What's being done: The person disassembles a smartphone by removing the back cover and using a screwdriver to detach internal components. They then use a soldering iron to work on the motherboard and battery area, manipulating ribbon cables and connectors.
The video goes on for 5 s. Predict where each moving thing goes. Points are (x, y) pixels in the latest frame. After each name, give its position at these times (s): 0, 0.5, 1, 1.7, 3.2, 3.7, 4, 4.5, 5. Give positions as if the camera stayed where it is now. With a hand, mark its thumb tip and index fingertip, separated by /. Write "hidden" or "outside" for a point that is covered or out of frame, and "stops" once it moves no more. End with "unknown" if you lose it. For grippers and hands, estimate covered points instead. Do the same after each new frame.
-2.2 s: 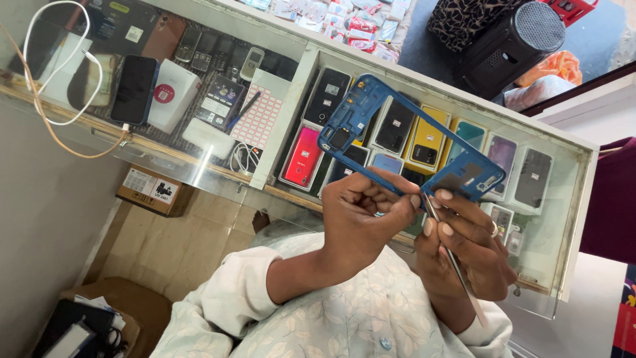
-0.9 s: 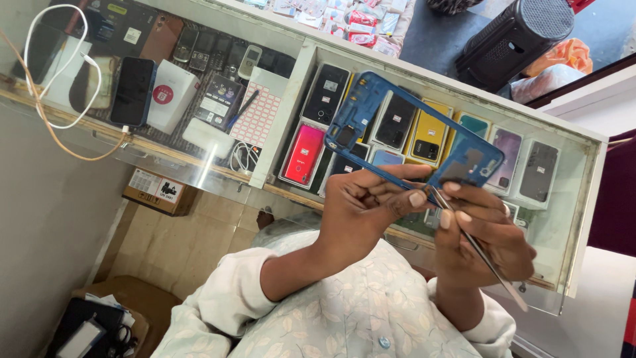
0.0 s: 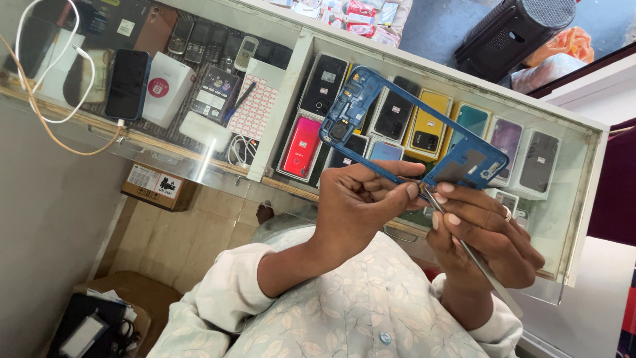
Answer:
blue phone mid-frame: (412, 137) (407, 134) (406, 134) (411, 132) (407, 139) (408, 142) (407, 144) (404, 150) (403, 156)
metal tweezers: (471, 252) (466, 243) (463, 239) (465, 243) (464, 248) (463, 255) (461, 257) (460, 261) (461, 269)
left hand: (409, 186)/(419, 165) (405, 179)/(416, 163) (405, 179)/(413, 163) (408, 178)/(418, 162) (406, 186)/(414, 169) (406, 189)/(415, 173) (405, 190)/(413, 174) (402, 195)/(411, 178) (402, 203)/(411, 184)
right hand: (437, 204)/(454, 218) (428, 198)/(446, 209) (427, 195)/(446, 208) (434, 195)/(452, 209) (431, 204)/(450, 218) (431, 206)/(447, 222) (428, 210)/(447, 222) (427, 214)/(445, 228) (427, 223)/(446, 237)

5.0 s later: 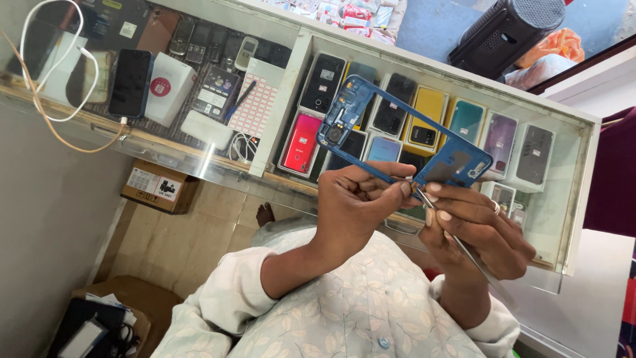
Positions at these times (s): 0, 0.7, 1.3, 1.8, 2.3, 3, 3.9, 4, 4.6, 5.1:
blue phone mid-frame: (403, 139) (392, 149) (374, 147) (375, 145) (342, 152) (393, 164) (422, 298) (426, 332) outside outside
metal tweezers: (462, 245) (459, 255) (442, 250) (500, 261) (440, 187) (433, 186) stops
left hand: (403, 185)/(411, 167) (395, 193)/(402, 177) (378, 190)/(385, 174) (373, 183)/(380, 165) (334, 181)/(318, 140) (374, 186)/(375, 148) (394, 271)/(422, 265) (401, 300)/(430, 298) outside outside
right hand: (428, 202)/(447, 215) (419, 213)/(437, 224) (401, 205)/(417, 218) (478, 242)/(493, 222) (426, 180)/(436, 195) (417, 184)/(438, 163) (413, 321)/(415, 311) (416, 356)/(421, 346) outside outside

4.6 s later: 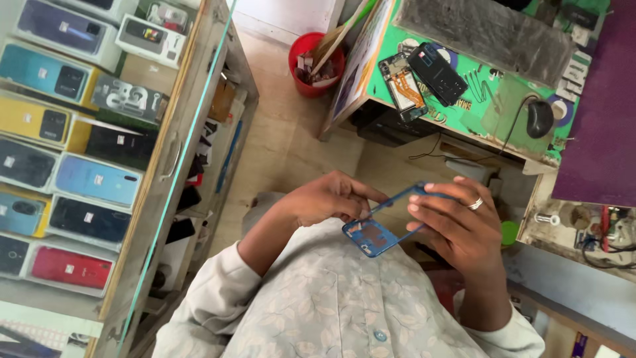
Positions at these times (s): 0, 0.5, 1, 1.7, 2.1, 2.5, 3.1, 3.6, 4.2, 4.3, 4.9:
blue phone mid-frame: (390, 219) (411, 194) (433, 141) (406, 77) (407, 79) (408, 79) (408, 76) (423, 89) (431, 131) (431, 136) (400, 204)
opened smartphone with orange ribbon cables: (402, 87) (402, 87) (402, 87) (399, 84) (401, 87) (401, 87) (403, 86) (418, 98) (424, 139) (424, 143) (397, 203)
left hand: (360, 217)/(386, 203) (390, 182)/(412, 186) (391, 84)/(394, 88) (394, 47)/(389, 39) (396, 54)/(392, 44) (395, 54)/(392, 43) (399, 51)/(397, 38) (416, 55)/(410, 65) (416, 107)/(406, 120) (416, 113)/(410, 124) (385, 192)/(387, 178)
right hand: (405, 224)/(414, 205) (421, 210)/(433, 184) (452, 141)/(453, 133) (412, 56)/(410, 56) (418, 65)/(421, 56) (410, 69)/(421, 57) (383, 84)/(424, 48) (396, 98)/(430, 63) (435, 102)/(423, 108) (435, 109)/(422, 113) (389, 175)/(376, 184)

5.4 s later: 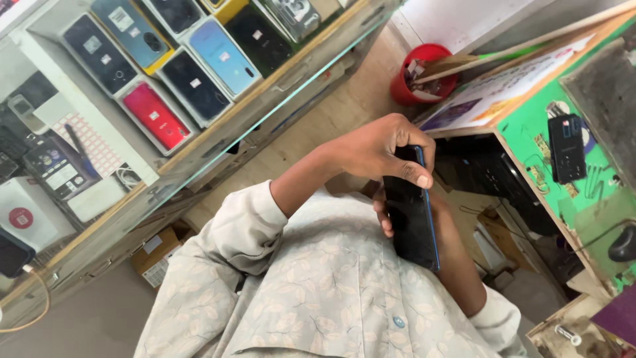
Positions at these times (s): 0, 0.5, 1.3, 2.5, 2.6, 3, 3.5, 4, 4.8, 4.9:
blue phone mid-frame: (415, 209) (409, 197) (470, 185) (466, 188) stops
opened smartphone with orange ribbon cables: (411, 209) (407, 197) (467, 185) (464, 188) (464, 189) stops
left hand: (432, 189)/(421, 179) (432, 179)/(420, 167) (504, 164)/(483, 150) (500, 169)/(483, 149) (502, 168)/(485, 147) (503, 173)/(486, 152) (505, 176)/(487, 156) (503, 175)/(484, 157) (468, 186)/(470, 171) (473, 186)/(474, 170)
right hand: (417, 179)/(380, 188) (435, 183)/(378, 181) (502, 172)/(431, 172) (497, 176)/(426, 171) (497, 175)/(425, 172) (499, 179)/(428, 174) (499, 183)/(429, 178) (495, 184)/(429, 176) (476, 201)/(430, 179) (479, 201)/(432, 175)

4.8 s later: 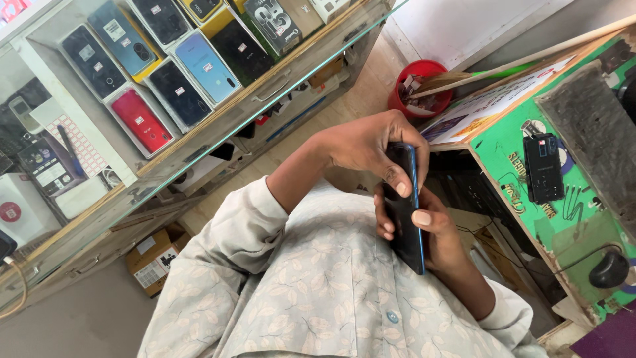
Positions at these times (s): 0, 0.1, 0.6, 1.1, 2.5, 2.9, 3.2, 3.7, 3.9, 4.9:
blue phone mid-frame: (408, 207) (409, 206) (414, 211) (415, 216) (414, 219) (415, 214) (415, 212) (413, 211) (412, 211) (423, 162)
opened smartphone with orange ribbon cables: (404, 207) (405, 206) (412, 211) (413, 216) (411, 219) (412, 214) (413, 212) (410, 211) (410, 211) (423, 164)
left hand: (406, 199)/(412, 185) (410, 199)/(416, 184) (429, 207)/(428, 191) (431, 212)/(427, 195) (428, 215)/(421, 199) (430, 211)/(424, 194) (429, 208)/(424, 192) (427, 204)/(423, 190) (426, 204)/(421, 191) (398, 144)/(433, 121)
right hand: (418, 215)/(384, 192) (422, 215)/(386, 187) (438, 211)/(396, 182) (437, 214)/(394, 186) (441, 219)/(387, 191) (435, 215)/(393, 187) (437, 211)/(391, 183) (432, 209)/(391, 182) (435, 211)/(392, 183) (394, 174)/(444, 128)

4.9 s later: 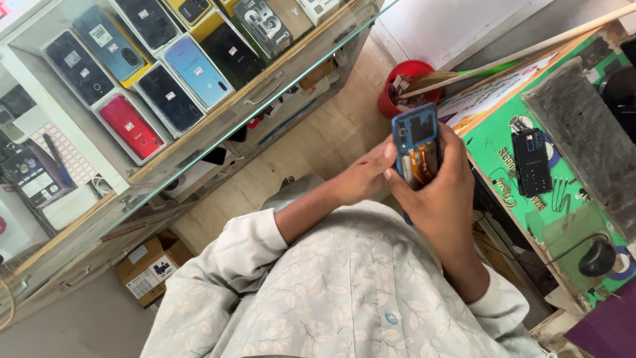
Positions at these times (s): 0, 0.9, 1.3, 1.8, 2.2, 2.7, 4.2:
blue phone mid-frame: (418, 159) (389, 181) (392, 195) (453, 224) (496, 279) (489, 312) (461, 273)
opened smartphone with orange ribbon cables: (418, 161) (389, 183) (392, 197) (454, 227) (496, 279) (488, 312) (459, 273)
left hand: (394, 143)/(426, 120) (375, 161)/(389, 163) (378, 174)/(392, 178) (436, 206)/(449, 203) (494, 273)/(484, 217) (508, 305)/(499, 293) (480, 258)/(491, 235)
right hand: (390, 172)/(438, 126) (398, 175)/(413, 153) (407, 189)/(419, 174) (430, 256)/(504, 224) (486, 294)/(513, 240) (526, 334)/(460, 292) (479, 277)/(426, 248)

